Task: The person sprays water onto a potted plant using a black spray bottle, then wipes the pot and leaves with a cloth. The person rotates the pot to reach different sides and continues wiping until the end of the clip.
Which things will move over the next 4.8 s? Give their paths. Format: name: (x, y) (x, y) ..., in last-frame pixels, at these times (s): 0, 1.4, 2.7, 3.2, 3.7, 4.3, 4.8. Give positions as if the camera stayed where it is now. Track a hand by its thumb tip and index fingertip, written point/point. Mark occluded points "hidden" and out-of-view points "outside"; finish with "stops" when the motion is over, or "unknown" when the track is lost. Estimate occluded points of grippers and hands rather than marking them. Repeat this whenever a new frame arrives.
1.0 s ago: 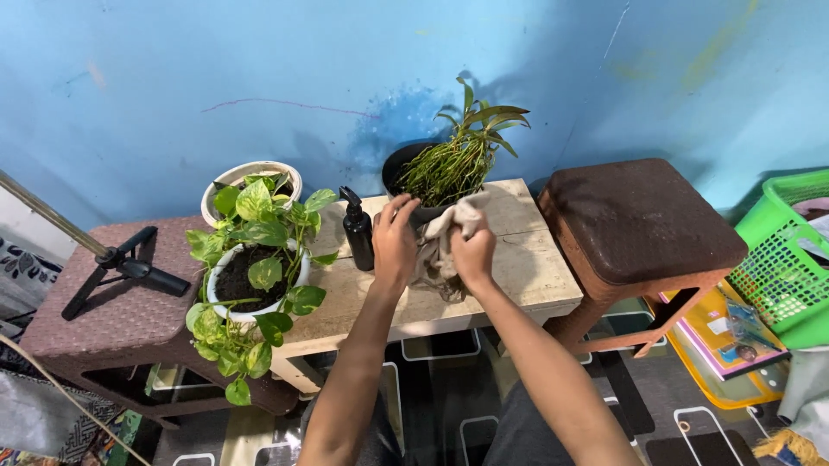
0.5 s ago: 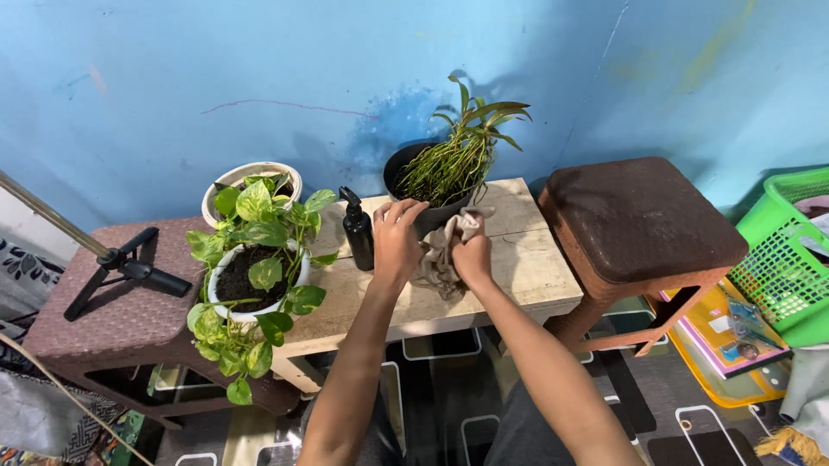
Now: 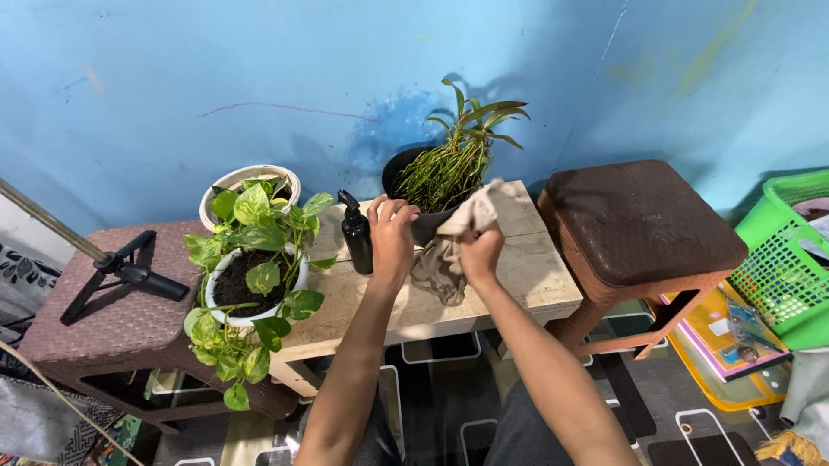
left hand: (416, 212)/(417, 215) (427, 213)/(424, 215) (410, 215)/(421, 198) (415, 208)/(420, 207) (415, 217)/(430, 207) (401, 211)/(413, 212) (406, 212)/(419, 211)
right hand: (450, 216)/(458, 215) (463, 217)/(470, 211) (471, 209)/(469, 211) (454, 209)/(466, 200) (469, 208)/(472, 210) (439, 227)/(434, 217) (474, 209)/(474, 210)

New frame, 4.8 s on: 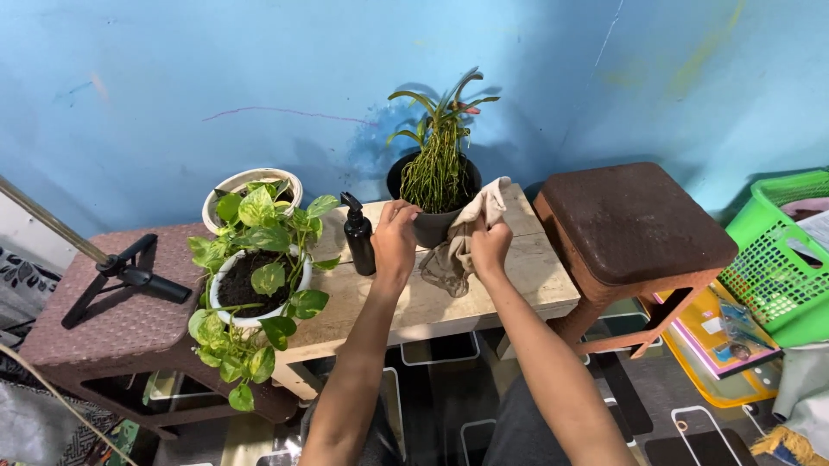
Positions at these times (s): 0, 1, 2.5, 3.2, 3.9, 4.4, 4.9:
beige cloth: (462, 241) (462, 238) (468, 221) (473, 231) (453, 246) (426, 271) (411, 273)
left hand: (408, 215)/(421, 213) (406, 222)/(418, 224) (407, 217)/(418, 216) (418, 218)/(431, 213) (411, 221)/(430, 213) (371, 218)/(349, 200) (382, 242)/(345, 220)
right hand: (474, 210)/(474, 212) (475, 213)/(471, 210) (478, 163)/(470, 189) (469, 216)/(475, 210) (464, 268)/(464, 256) (433, 297)/(430, 282) (428, 292)/(406, 273)

